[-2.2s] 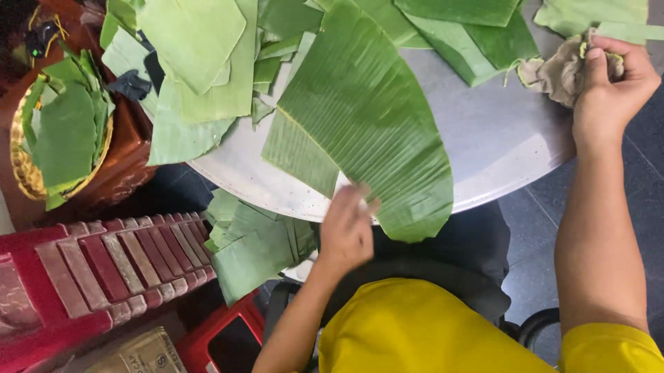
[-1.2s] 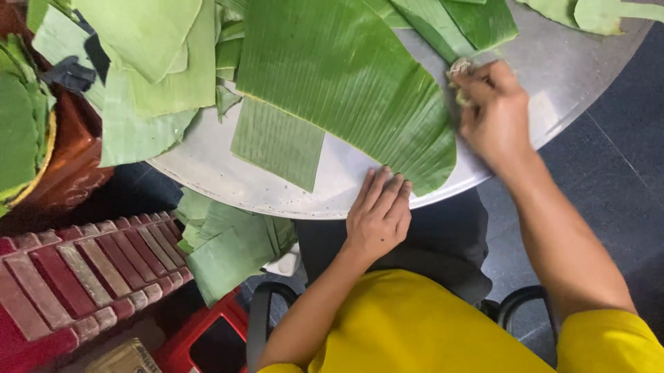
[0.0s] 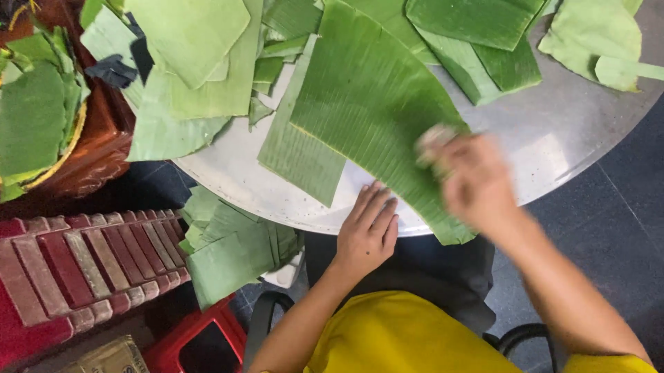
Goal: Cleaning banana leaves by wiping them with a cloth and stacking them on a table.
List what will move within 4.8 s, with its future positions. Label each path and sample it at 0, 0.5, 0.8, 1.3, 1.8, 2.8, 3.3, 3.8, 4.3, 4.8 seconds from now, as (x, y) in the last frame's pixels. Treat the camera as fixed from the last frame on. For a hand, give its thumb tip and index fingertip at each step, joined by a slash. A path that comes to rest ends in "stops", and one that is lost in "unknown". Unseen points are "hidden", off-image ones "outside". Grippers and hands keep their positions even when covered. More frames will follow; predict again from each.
crumpled beige cloth with green trim: (436, 147) (438, 81) (370, 155) (412, 137) (430, 81) (349, 175) (365, 143) (407, 106) (373, 112) (434, 186)
large dark green banana leaf with curved edge: (379, 114) (387, 120) (383, 116) (403, 147) (412, 156) (425, 164) (421, 169) (410, 173) (414, 176) (411, 180)
left hand: (397, 215)/(399, 200) (395, 212)/(403, 195) (394, 216)/(400, 198) (398, 223)/(399, 205) (389, 220)/(395, 208) (375, 222)/(372, 214) (370, 221)/(369, 217) (369, 222)/(368, 217) (361, 217)/(366, 211) (343, 207)/(336, 190)
right hand: (449, 167)/(435, 162) (459, 95)/(448, 74) (403, 157)/(373, 159) (426, 149)/(412, 141) (439, 104)/(438, 99) (371, 183)/(368, 182) (382, 160)/(386, 156) (417, 129)/(410, 118) (383, 136)/(376, 129) (455, 202)/(433, 195)

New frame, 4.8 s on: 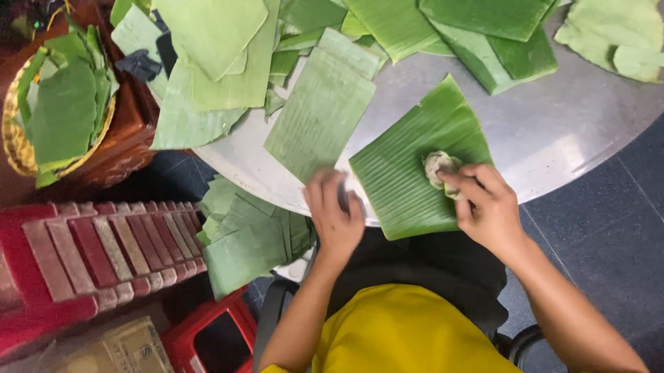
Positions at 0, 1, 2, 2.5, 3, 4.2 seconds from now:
crumpled beige cloth with green trim: (443, 170) (434, 144) stops
left hand: (352, 190)/(345, 173) (356, 167)/(345, 134) (349, 162)/(351, 159) (351, 158)/(352, 155) stops
right hand: (464, 188)/(442, 180) (370, 159)/(364, 136) (359, 155)/(361, 155) (356, 153)/(357, 153) stops

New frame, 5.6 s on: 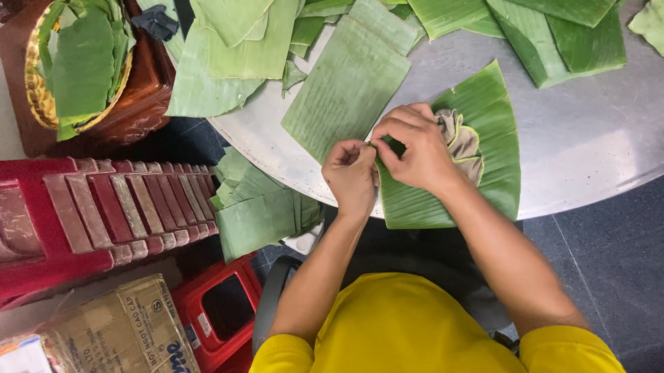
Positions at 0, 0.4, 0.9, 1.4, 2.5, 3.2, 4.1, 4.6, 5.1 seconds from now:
crumpled beige cloth with green trim: (462, 143) (462, 143) (462, 143) (462, 143) (462, 143) (462, 143) (462, 143) (422, 140) (486, 108)
large dark green banana leaf with curved edge: (451, 157) (453, 158) (452, 157) (450, 157) (452, 157) (452, 156) (452, 156) (428, 155) (405, 128)
left hand: (368, 148)/(369, 149) (358, 146)/(362, 141) (368, 149)/(371, 148) (343, 149)/(347, 148) (367, 157)/(371, 158) (363, 160)/(366, 160) (310, 152)/(328, 160) (369, 178)/(374, 188) (356, 157)/(335, 131)
right hand: (374, 140)/(372, 141) (377, 137)/(377, 140) (375, 139)/(375, 141) (380, 137)/(380, 139) (377, 139)/(380, 139) (373, 140)/(378, 140) (375, 136)/(379, 138) (422, 154)/(413, 120) (523, 91)/(511, 89)

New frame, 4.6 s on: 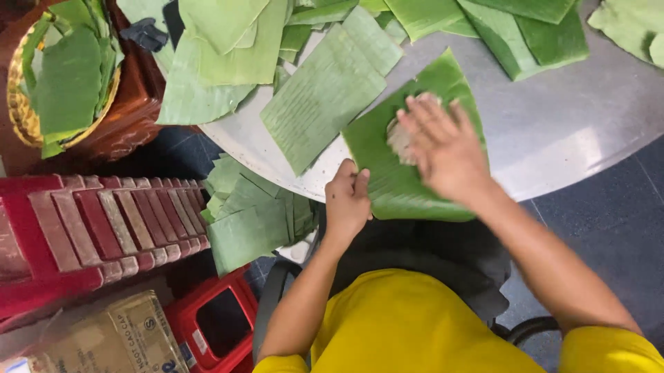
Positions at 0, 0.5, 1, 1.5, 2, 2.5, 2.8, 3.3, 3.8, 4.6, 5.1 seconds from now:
crumpled beige cloth with green trim: (409, 133) (465, 99) (423, 211) (536, 121) (520, 127) (517, 123) (513, 125) (512, 123) (512, 117) (438, 158) (472, 107)
large dark green banana leaf with curved edge: (415, 150) (391, 124) (398, 115) (356, 146) (214, 231) (265, 220) stops
banana leaf piece with pale underside and green ribbed face: (324, 98) (324, 98) (324, 98) (324, 98) (324, 98) (324, 98) (334, 89) (330, 53) (265, 18) (389, 119) (388, 115)
pale green banana leaf sheet: hidden hidden hidden hidden hidden hidden hidden hidden hidden (441, 89) (423, 81)
left hand: (360, 174)/(365, 184) (347, 152)/(326, 128) (355, 192)/(378, 163) (287, 201)/(279, 190) (159, 265)/(161, 260) (242, 164)/(247, 143) (297, 130)/(296, 127) (246, 112)/(268, 98) (236, 111)/(256, 105) (394, 229)/(395, 206) (388, 215)/(387, 208)
right hand: (409, 146)/(399, 114) (497, 81)/(486, 79) (451, 222)/(435, 223) (547, 112)/(557, 144) (533, 123)/(537, 113) (529, 122)/(535, 111) (530, 122)/(534, 113) (529, 121)/(533, 114) (502, 134)/(522, 102) (469, 161)/(466, 150) (467, 134)/(475, 137)

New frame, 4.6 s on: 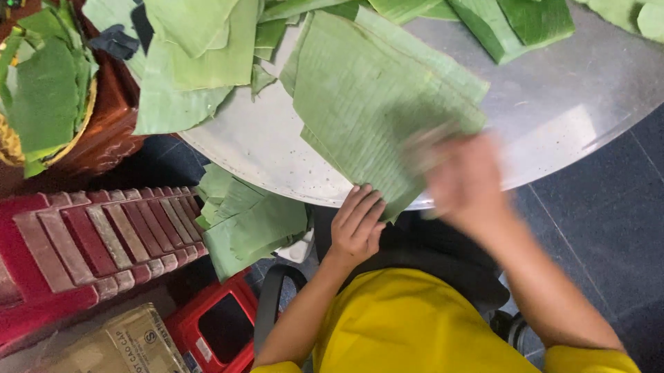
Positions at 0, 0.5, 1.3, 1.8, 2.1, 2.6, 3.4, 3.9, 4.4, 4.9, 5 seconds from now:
crumpled beige cloth with green trim: (427, 150) (460, 93) (361, 181) (435, 150) (434, 103) (417, 73) (354, 125) (334, 63) (359, 49) (386, 49) (383, 71)
banana leaf piece with pale underside and green ribbed face: (373, 114) (368, 109) (372, 107) (386, 123) (384, 123) (384, 129) (376, 129) (371, 138) (392, 151) (404, 138) (408, 137)
pale green banana leaf sheet: (425, 78) (402, 70) hidden hidden hidden hidden hidden hidden hidden hidden hidden
left hand: (388, 227)/(388, 202) (381, 212)/(379, 205) (332, 175)/(336, 141) (379, 213)/(390, 201) (381, 217)/(389, 204) (379, 213)/(387, 203) (367, 195)/(371, 181) (364, 194)/(369, 180) (362, 198)/(368, 180) (360, 190)/(367, 178) (361, 190)/(367, 177)
right hand: (460, 151)/(456, 140) (458, 122)/(466, 125) (365, 186)/(357, 182) (449, 160)/(446, 158) (444, 108)/(437, 100) (440, 75)/(421, 70) (367, 141)/(347, 123) (340, 71)/(344, 69) (372, 56)/(376, 61) (393, 64)/(398, 59) (394, 84)/(392, 78)

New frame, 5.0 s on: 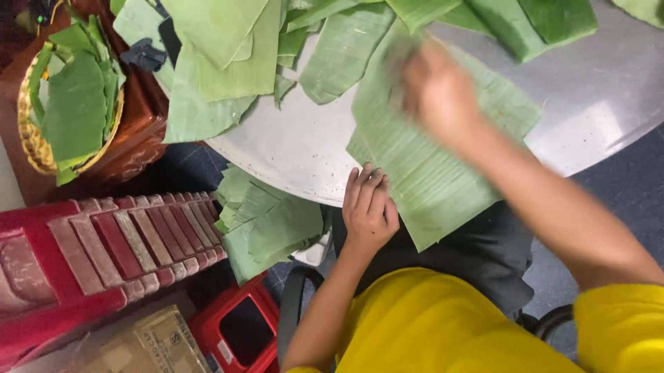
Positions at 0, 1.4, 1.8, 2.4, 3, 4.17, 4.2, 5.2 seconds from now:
crumpled beige cloth with green trim: (403, 75) (427, 138) (536, 60) (619, 64) (419, 184) (453, 122) (472, 101) (372, 112)
banana leaf piece with pale underside and green ribbed face: (436, 140) (446, 122) (447, 135) (428, 122) (433, 113) (425, 110) (420, 109) (450, 121)
left hand: (382, 192)/(388, 179) (443, 231)/(459, 209) (452, 234)/(460, 207) (356, 149)/(298, 141) (423, 213)/(423, 188) (422, 205)/(424, 193) (421, 204)/(424, 192) (390, 165)/(395, 151)
right hand: (413, 87)/(412, 82) (434, 139)/(427, 140) (567, 62)/(552, 49) (648, 56)/(648, 43) (429, 184)/(416, 178) (465, 110)/(462, 116) (488, 94)/(485, 107) (390, 132)/(370, 109)

